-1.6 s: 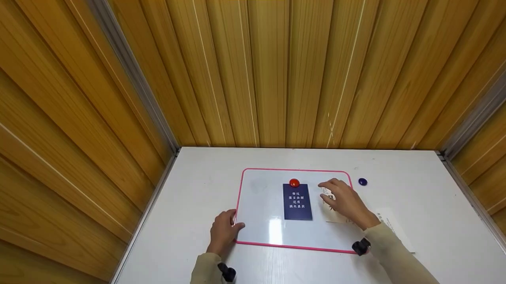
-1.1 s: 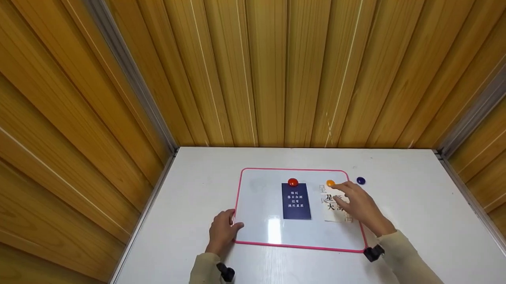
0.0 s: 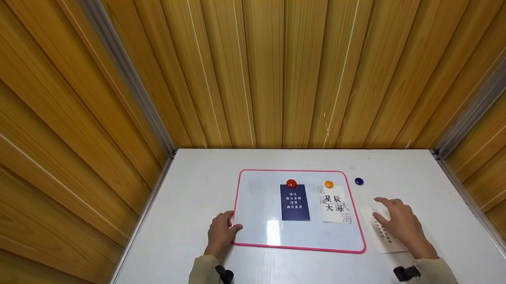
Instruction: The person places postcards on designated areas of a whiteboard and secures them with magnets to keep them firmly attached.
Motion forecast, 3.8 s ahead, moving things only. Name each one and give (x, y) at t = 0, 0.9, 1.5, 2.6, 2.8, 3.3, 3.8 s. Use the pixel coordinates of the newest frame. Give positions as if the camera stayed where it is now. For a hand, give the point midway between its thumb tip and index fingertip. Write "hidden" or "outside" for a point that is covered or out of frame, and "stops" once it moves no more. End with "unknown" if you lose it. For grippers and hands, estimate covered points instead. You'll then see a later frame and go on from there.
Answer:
right hand: (379, 210) (388, 224) stops

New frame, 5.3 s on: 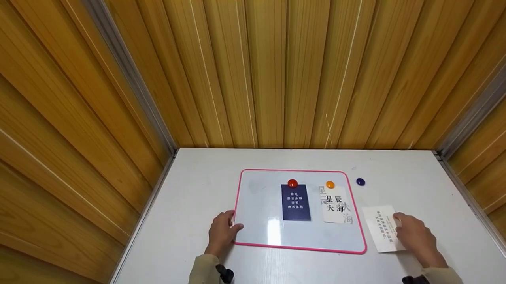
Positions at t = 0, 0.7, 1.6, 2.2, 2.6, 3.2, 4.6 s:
white postcard with small vertical text: (384, 229) (385, 224) (387, 218) (387, 215) (385, 213) (379, 208) (356, 199)
right hand: (401, 224) (402, 219) (405, 214) (404, 212) (403, 210) (396, 205) (371, 196)

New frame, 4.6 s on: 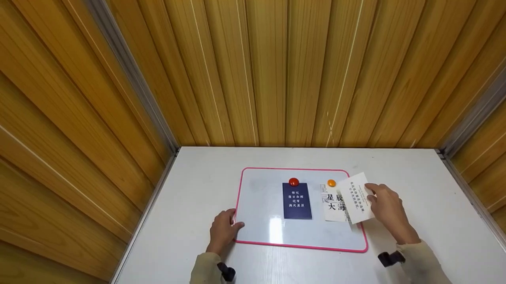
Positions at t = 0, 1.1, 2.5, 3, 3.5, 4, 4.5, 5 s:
white postcard with small vertical text: (357, 198) (334, 193) (300, 193) (292, 193) (285, 193) (277, 193) (271, 194) (267, 194)
right hand: (373, 194) (347, 188) (310, 187) (302, 187) (293, 187) (286, 187) (280, 189) (275, 189)

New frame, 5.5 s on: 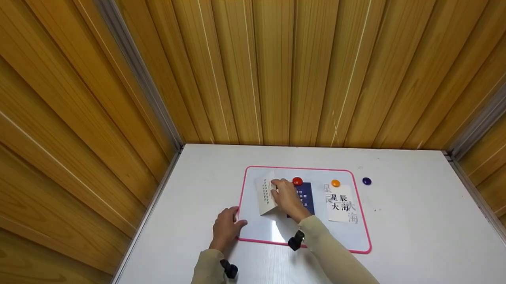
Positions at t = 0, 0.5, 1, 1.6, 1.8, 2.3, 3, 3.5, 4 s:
right hand: (276, 189) (274, 194) (270, 203) (269, 205) (268, 204) (269, 204) (269, 204) (269, 198) (273, 192)

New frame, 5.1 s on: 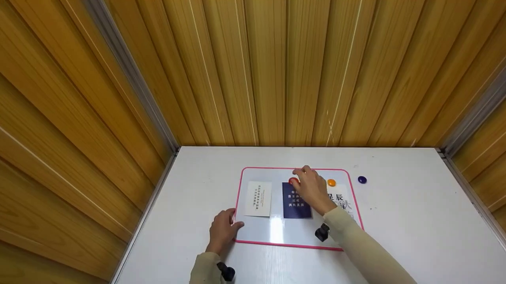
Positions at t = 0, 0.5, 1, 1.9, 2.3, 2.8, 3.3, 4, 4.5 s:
right hand: (296, 179) (307, 178) (324, 176) (353, 177) (362, 180) stops

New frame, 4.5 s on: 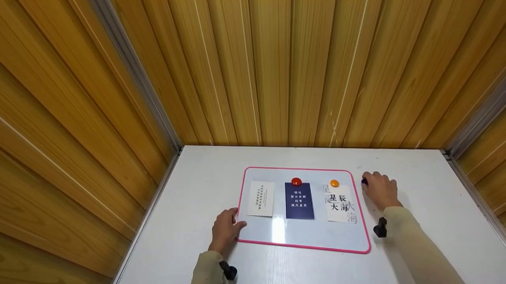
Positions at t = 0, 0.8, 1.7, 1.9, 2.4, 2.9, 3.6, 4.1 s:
dark blue round magnet: (364, 181) (360, 177) (347, 172) (346, 172) (341, 171) (332, 170) (326, 170) (319, 170)
right hand: (367, 184) (362, 180) (349, 174) (347, 174) (342, 174) (334, 173) (328, 173) (321, 173)

